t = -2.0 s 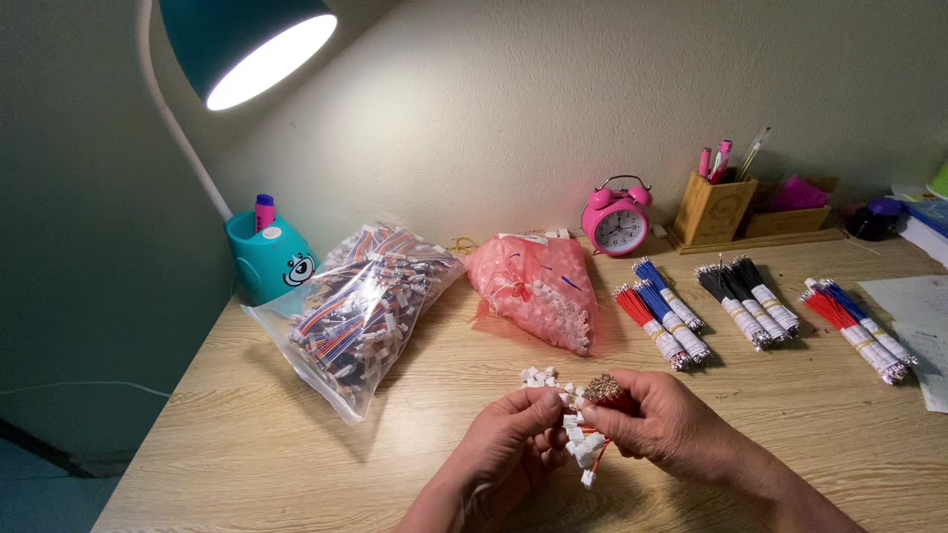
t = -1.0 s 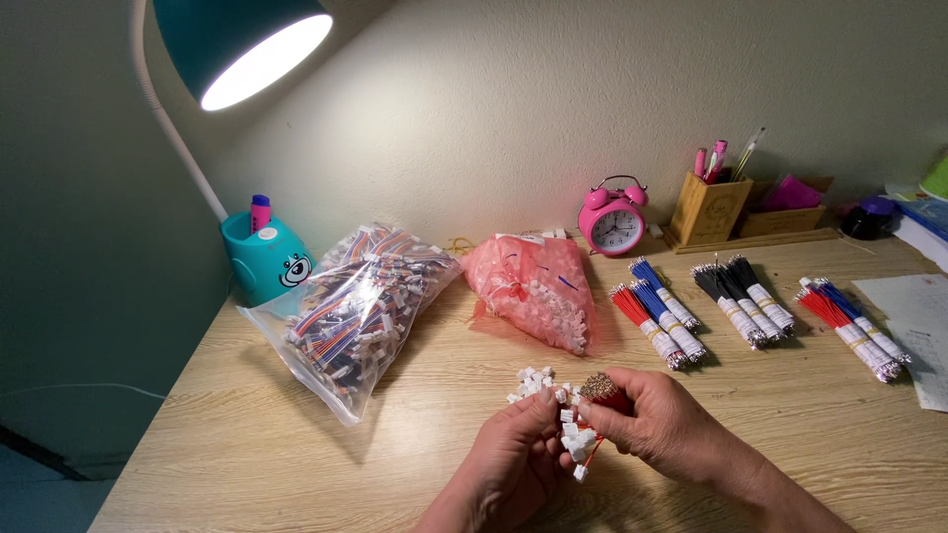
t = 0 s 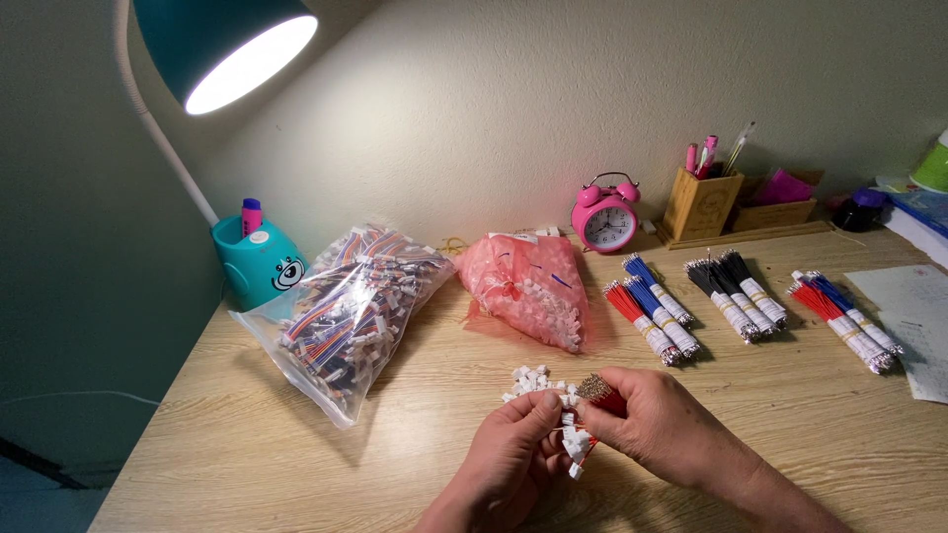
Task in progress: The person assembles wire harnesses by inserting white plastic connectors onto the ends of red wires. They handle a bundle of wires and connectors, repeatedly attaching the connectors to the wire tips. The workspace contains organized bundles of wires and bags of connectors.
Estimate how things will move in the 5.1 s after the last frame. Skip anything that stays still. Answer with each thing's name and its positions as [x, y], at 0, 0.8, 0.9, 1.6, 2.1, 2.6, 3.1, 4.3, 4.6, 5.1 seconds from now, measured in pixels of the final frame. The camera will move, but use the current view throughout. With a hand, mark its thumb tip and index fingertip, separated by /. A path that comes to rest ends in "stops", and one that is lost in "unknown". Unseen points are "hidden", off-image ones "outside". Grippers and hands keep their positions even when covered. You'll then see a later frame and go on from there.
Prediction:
left hand: [557, 397]/[569, 399] [563, 396]/[569, 401] [560, 397]/[568, 398] [556, 396]/[565, 398] [555, 392]/[564, 393] [554, 396]/[561, 399] [569, 399]/[569, 402] [565, 396]/[567, 397] [564, 391]/[569, 381] [521, 425]/[508, 409]
right hand: [575, 409]/[602, 425] [575, 412]/[604, 422] [572, 412]/[601, 423] [578, 406]/[594, 414] [576, 398]/[596, 411] [583, 392]/[588, 395] [579, 418]/[575, 419] [578, 405]/[577, 403] [583, 407]/[581, 407] [574, 432]/[577, 430]

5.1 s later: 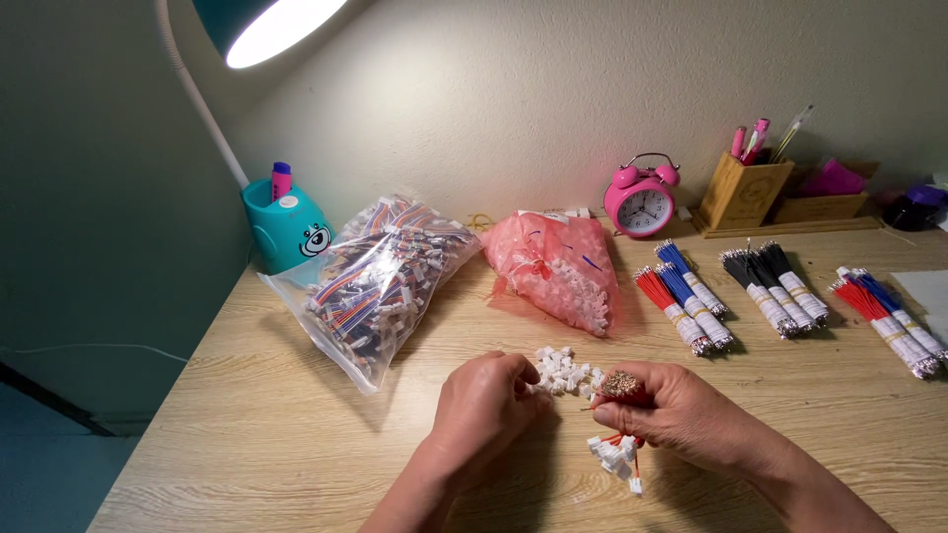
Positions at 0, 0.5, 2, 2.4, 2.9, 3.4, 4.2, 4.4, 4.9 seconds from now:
bundle of red wires: [622, 400] [623, 392] [628, 381] [630, 382] [630, 383] [628, 386] [624, 395] [621, 397] [630, 385]
small white plastic connector: hidden [547, 376] [576, 374] [578, 374] [583, 374] [588, 376] stops
left hand: [542, 404]/[528, 388] [549, 384]/[546, 373] [570, 377]/[579, 363] [571, 376]/[578, 364] [571, 374]/[579, 366] [579, 379]/[585, 368] [583, 381]/[588, 374] [585, 386]/[589, 376] [584, 378]/[588, 370]
right hand: [596, 415]/[599, 413] [596, 406]/[593, 404] [597, 384]/[621, 396] [601, 385]/[623, 397] [599, 385]/[632, 404] [602, 389]/[639, 408] [608, 395]/[637, 405] [606, 396]/[637, 410] [601, 394]/[602, 393]

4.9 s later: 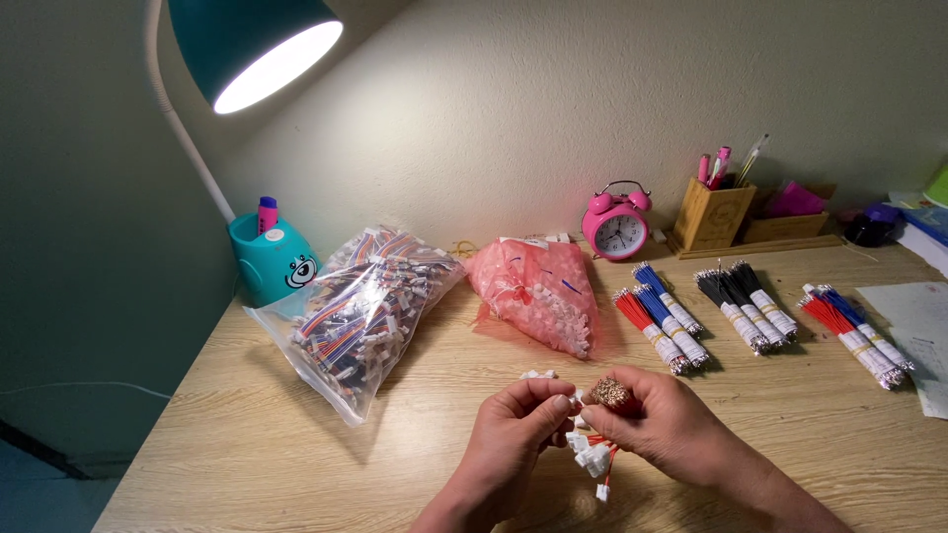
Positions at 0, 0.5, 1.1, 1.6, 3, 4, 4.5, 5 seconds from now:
left hand: [567, 400]/[571, 392] [576, 403]/[582, 398] [566, 391]/[569, 405] [538, 426]/[545, 407] [556, 396]/[562, 386] [563, 403]/[567, 393] [574, 409]/[576, 401] [570, 404]/[571, 393]
right hand: [584, 415]/[585, 415] [581, 423]/[594, 425] [585, 417]/[587, 426] [584, 440]/[577, 431] [580, 418]/[584, 421] [580, 413]/[589, 422] [586, 419]/[610, 428] [584, 415]/[600, 426]

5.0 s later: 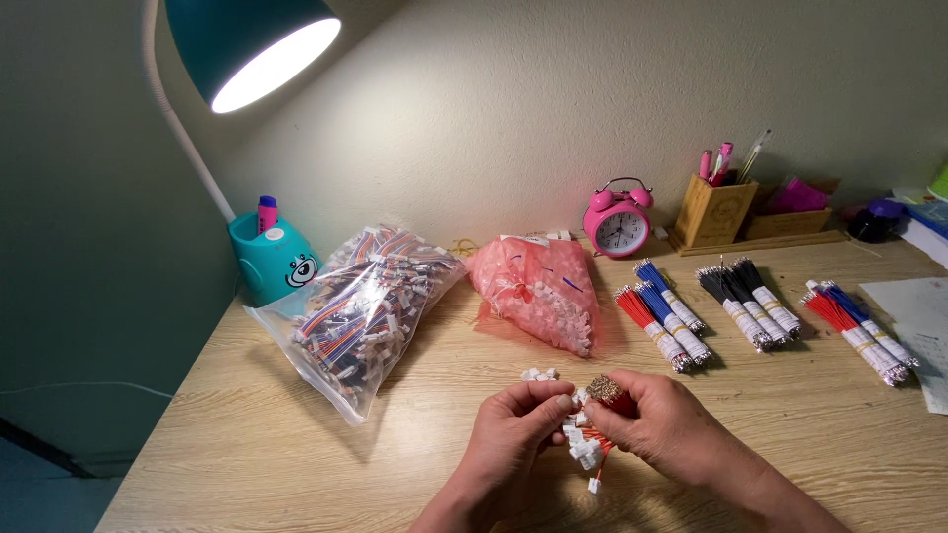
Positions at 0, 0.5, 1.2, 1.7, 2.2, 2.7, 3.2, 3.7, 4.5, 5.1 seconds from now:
left hand: [570, 400]/[572, 389] [574, 405]/[573, 393] [572, 400]/[581, 394] [570, 395]/[570, 407] [573, 398]/[576, 393] [569, 396]/[571, 402] [569, 399]/[572, 399] [568, 396]/[571, 403] [526, 406]/[523, 408] [545, 388]/[544, 371]
right hand: [585, 411]/[601, 423] [583, 409]/[612, 422] [583, 422]/[592, 421] [577, 420]/[580, 412] [587, 399]/[588, 400] [586, 397]/[587, 398] [583, 400]/[585, 404] [580, 411]/[586, 407] [577, 429]/[580, 428] [578, 410]/[579, 411]

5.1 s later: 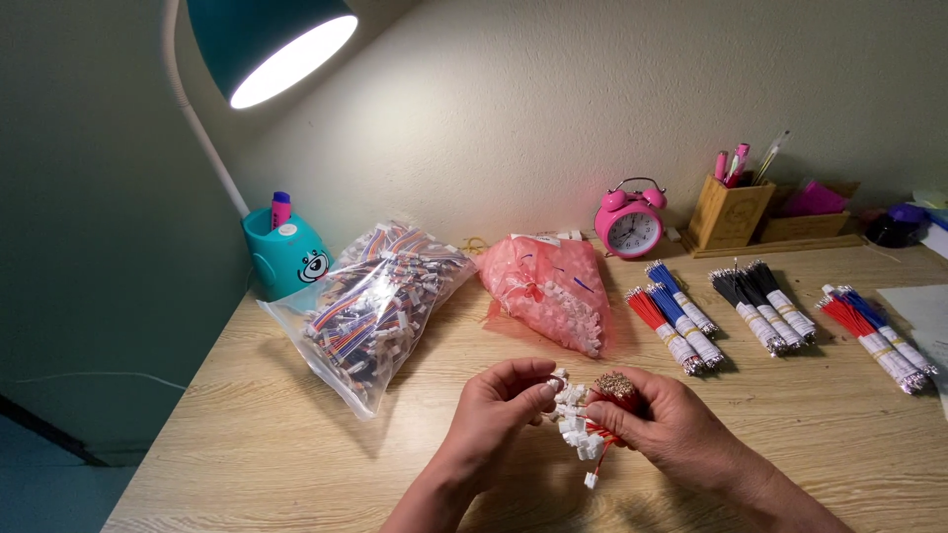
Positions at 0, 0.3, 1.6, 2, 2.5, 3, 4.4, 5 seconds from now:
small white plastic connector: [554, 383] [559, 382] [579, 394] [581, 394] [583, 394] [583, 396] hidden hidden
left hand: [553, 388]/[553, 371] [556, 385]/[563, 374] [575, 400]/[574, 386] [581, 403]/[576, 390] [581, 401]/[579, 392] [577, 401]/[579, 389] [557, 380]/[557, 372] [569, 394]/[568, 382]
right hand: [586, 411]/[588, 411] [585, 409]/[586, 408] [591, 410]/[619, 421] [597, 417]/[617, 422] [595, 413]/[607, 414] [596, 413]/[603, 415] [595, 397]/[635, 418] [595, 400]/[621, 418]

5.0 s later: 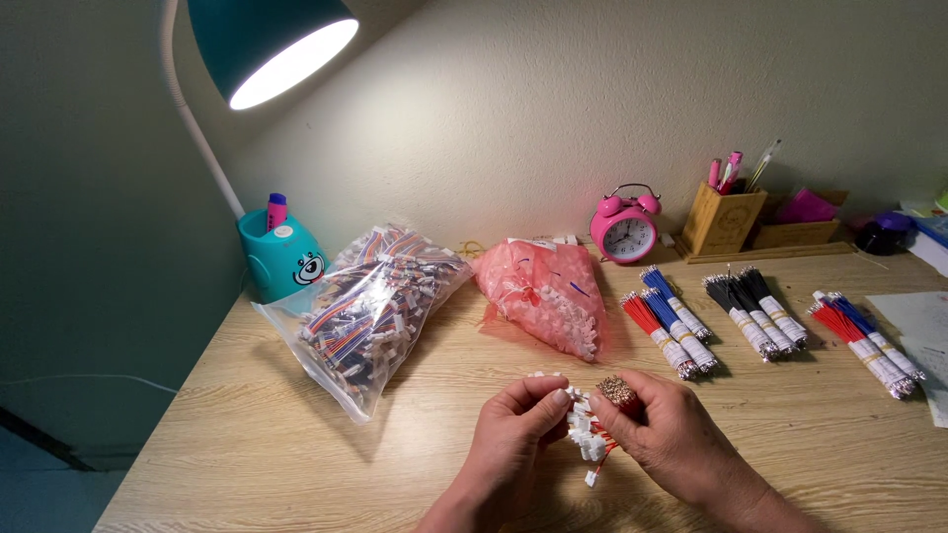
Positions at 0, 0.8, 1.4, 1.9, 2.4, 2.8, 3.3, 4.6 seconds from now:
right hand: [592, 402]/[617, 421] [588, 405]/[620, 426] [590, 407]/[625, 427] [590, 410]/[625, 429] [587, 414]/[621, 429] [585, 414]/[620, 428] [590, 412]/[621, 426] [584, 407]/[587, 413]

